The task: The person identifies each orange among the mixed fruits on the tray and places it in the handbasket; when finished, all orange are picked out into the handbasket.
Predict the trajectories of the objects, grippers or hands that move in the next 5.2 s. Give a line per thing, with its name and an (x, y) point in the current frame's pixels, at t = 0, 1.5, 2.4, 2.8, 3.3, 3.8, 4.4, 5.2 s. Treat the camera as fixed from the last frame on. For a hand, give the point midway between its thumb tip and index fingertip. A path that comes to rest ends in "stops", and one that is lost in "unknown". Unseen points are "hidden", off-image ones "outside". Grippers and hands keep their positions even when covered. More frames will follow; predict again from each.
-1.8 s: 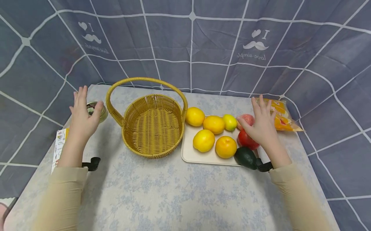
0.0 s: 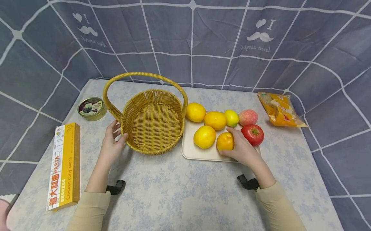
orange: (225, 143) (188, 129) (158, 125) (160, 122) (163, 114) (165, 115) (168, 118) (168, 118)
left hand: (118, 126) (121, 131) stops
right hand: (223, 139) (185, 127) (153, 125) (155, 122) (158, 112) (161, 114) (187, 127) (203, 138)

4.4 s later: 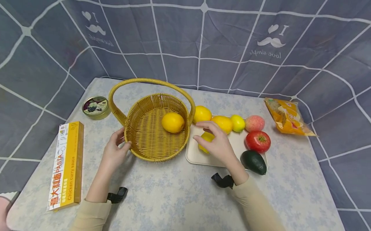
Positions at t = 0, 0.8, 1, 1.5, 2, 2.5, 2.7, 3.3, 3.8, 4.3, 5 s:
orange: (208, 142) (209, 145) (209, 146) (209, 146) (209, 148) (204, 143) (192, 138) (145, 113) (146, 126) (145, 142) (148, 114)
right hand: (193, 131) (208, 142) (208, 144) (207, 145) (206, 145) (201, 141) (190, 136) (142, 111) (141, 111) (136, 133) (142, 111)

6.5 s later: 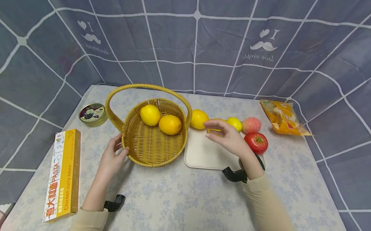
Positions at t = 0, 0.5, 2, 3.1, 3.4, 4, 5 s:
orange: (217, 126) (217, 126) (217, 127) (217, 129) (212, 130) (164, 138) (142, 141)
right hand: (203, 130) (223, 123) (215, 124) (214, 128) (210, 129) (162, 135) (141, 139)

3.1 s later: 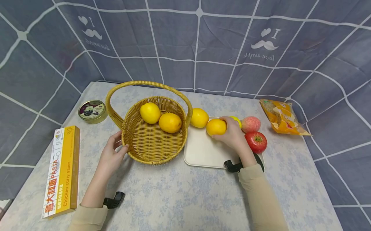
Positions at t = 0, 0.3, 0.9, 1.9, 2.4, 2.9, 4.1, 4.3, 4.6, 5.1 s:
orange: (217, 128) (212, 129) (164, 136) (142, 139) stops
right hand: (214, 127) (210, 128) (162, 133) (141, 137) (144, 135) (172, 130) (201, 111) (199, 111) (197, 112) (194, 114)

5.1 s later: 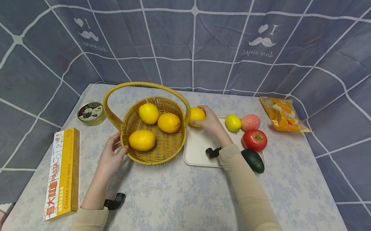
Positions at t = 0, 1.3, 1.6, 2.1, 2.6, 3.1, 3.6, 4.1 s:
orange: (197, 117) (203, 130) (193, 134) (170, 132) (166, 137) (166, 140) stops
right hand: (193, 114) (202, 127) (191, 132) (167, 131) (162, 136) (162, 141) (162, 140) (170, 134)

